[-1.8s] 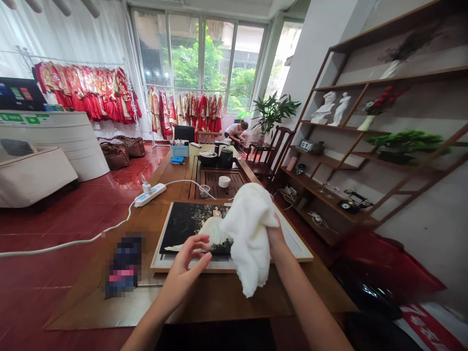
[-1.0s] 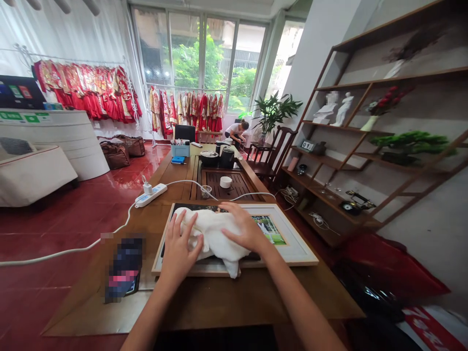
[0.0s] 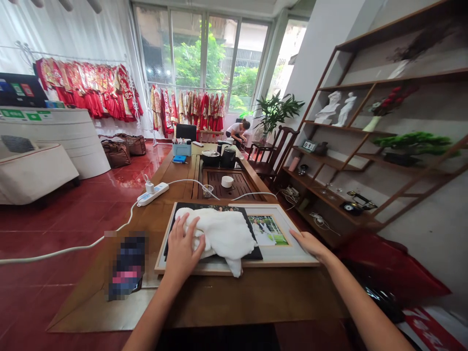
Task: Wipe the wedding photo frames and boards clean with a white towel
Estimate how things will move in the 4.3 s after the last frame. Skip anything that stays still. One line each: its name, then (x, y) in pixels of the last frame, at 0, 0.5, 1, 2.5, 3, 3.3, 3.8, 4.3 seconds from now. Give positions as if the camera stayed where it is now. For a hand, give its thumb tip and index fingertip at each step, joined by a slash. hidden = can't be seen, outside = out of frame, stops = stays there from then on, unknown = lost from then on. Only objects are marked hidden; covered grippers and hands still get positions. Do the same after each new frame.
white towel: (219, 235) (220, 235) (219, 235) (218, 235) (218, 235) (215, 237) (190, 251) (175, 256)
light wooden wedding photo frame with gray mat: (265, 232) (269, 233) (276, 234) hidden (311, 235) (297, 218) (259, 214) (233, 215)
left hand: (201, 237)/(199, 219) (200, 237)/(198, 220) (199, 238)/(197, 221) (199, 239)/(197, 221) (200, 241)/(196, 228) (197, 245)/(194, 240) (164, 248)/(164, 252) (149, 254)/(143, 260)
right hand: (289, 231)/(288, 243) (294, 233)/(298, 246) (302, 234)/(306, 246) unknown

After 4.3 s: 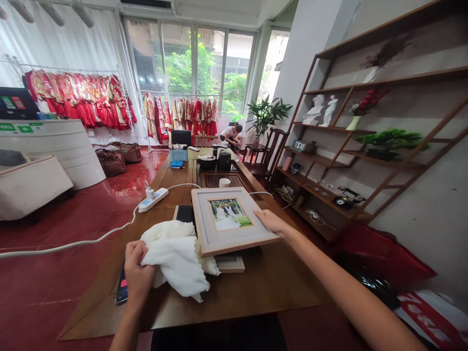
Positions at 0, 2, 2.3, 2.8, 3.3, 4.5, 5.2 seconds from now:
white towel: (178, 255) (231, 237) (226, 238) (217, 234) (224, 230) (233, 219) (238, 221)
light wooden wedding photo frame with gray mat: (230, 214) hidden (210, 228) (214, 228) (212, 226) stops
left hand: (153, 256)/(148, 261) (201, 228)/(203, 224) (204, 231)/(210, 223) (180, 239)/(179, 226) stops

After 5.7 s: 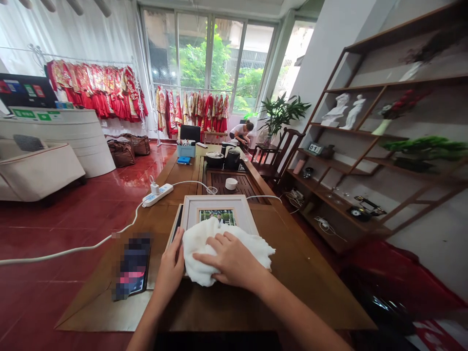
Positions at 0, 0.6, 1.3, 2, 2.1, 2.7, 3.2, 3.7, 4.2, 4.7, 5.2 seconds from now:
white towel: (221, 251) (275, 250) (261, 215) (269, 248) (272, 254) (273, 255) (270, 254) (243, 241) (243, 229) (239, 240) (239, 239)
right hand: (211, 276)/(194, 255) (264, 267)/(244, 249) (248, 217)/(240, 205) (254, 251)/(240, 237) (256, 259)/(241, 244) (257, 261)/(242, 246) (251, 263)/(239, 245) (226, 254)/(217, 235) (228, 234)/(222, 218) (225, 257)/(215, 239) (225, 253)/(215, 235)

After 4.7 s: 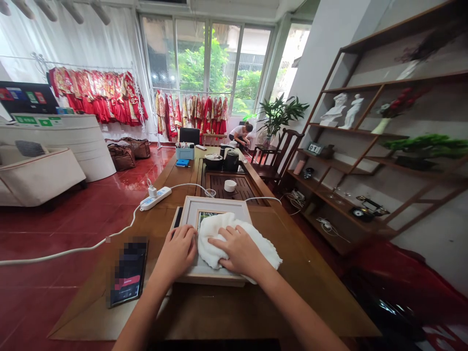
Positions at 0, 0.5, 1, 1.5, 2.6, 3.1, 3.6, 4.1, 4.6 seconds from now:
white towel: (234, 244) (234, 243) (237, 226) (242, 225) (233, 240) (232, 239) (237, 232) (230, 238) (234, 241)
left hand: (193, 242)/(199, 236) (193, 236)/(198, 222) (192, 236)/(197, 222) (191, 237)/(197, 223) (160, 248)/(155, 238) (192, 237)/(196, 225) stops
right hand: (220, 262)/(210, 242) (220, 257)/(210, 239) (220, 234)/(214, 219) (226, 231)/(218, 217) (219, 258)/(209, 241) (219, 257)/(208, 240) (223, 243)/(213, 228) (219, 251)/(207, 237) (222, 253)/(210, 238)

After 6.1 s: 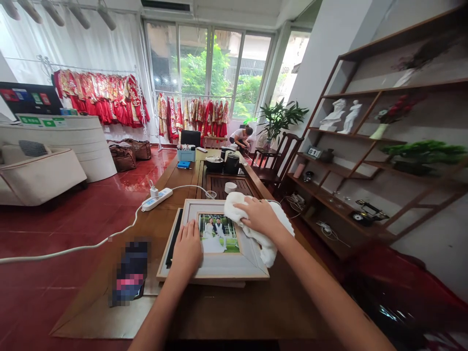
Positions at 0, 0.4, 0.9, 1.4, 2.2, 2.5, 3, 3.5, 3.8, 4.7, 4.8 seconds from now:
white towel: (256, 218) (261, 260) (243, 259) (240, 243) (243, 241) (249, 236) (252, 235) (249, 238) (242, 235) (247, 239) (254, 236)
right hand: (242, 219)/(234, 208) (245, 266)/(230, 247) (227, 269)/(215, 247) (224, 251)/(216, 232) (230, 248)/(217, 232) (232, 238)/(224, 222) (235, 236)/(227, 220) (232, 241)/(223, 225) (225, 241)/(215, 225) (233, 245)/(221, 230) (236, 235)/(227, 221)

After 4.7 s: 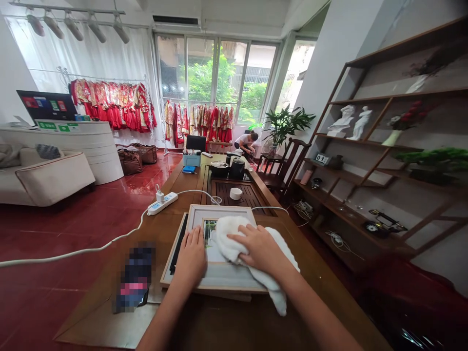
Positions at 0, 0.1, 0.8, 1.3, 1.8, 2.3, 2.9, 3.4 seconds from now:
white towel: (254, 249) (263, 245) (247, 250) (263, 246) (309, 269) (304, 283) stops
left hand: (200, 248)/(203, 230) (200, 248)/(204, 230) (201, 248)/(203, 230) (200, 248)/(202, 230) (200, 249)/(203, 230) (201, 248)/(205, 229) (194, 240)/(194, 226) (191, 242)/(191, 227)
right hand: (240, 254)/(228, 238) (243, 244)/(234, 229) (234, 258)/(223, 239) (257, 238)/(250, 220) (293, 253)/(292, 237) (274, 258)/(272, 244) (262, 261)/(261, 252) (261, 261)/(261, 251)

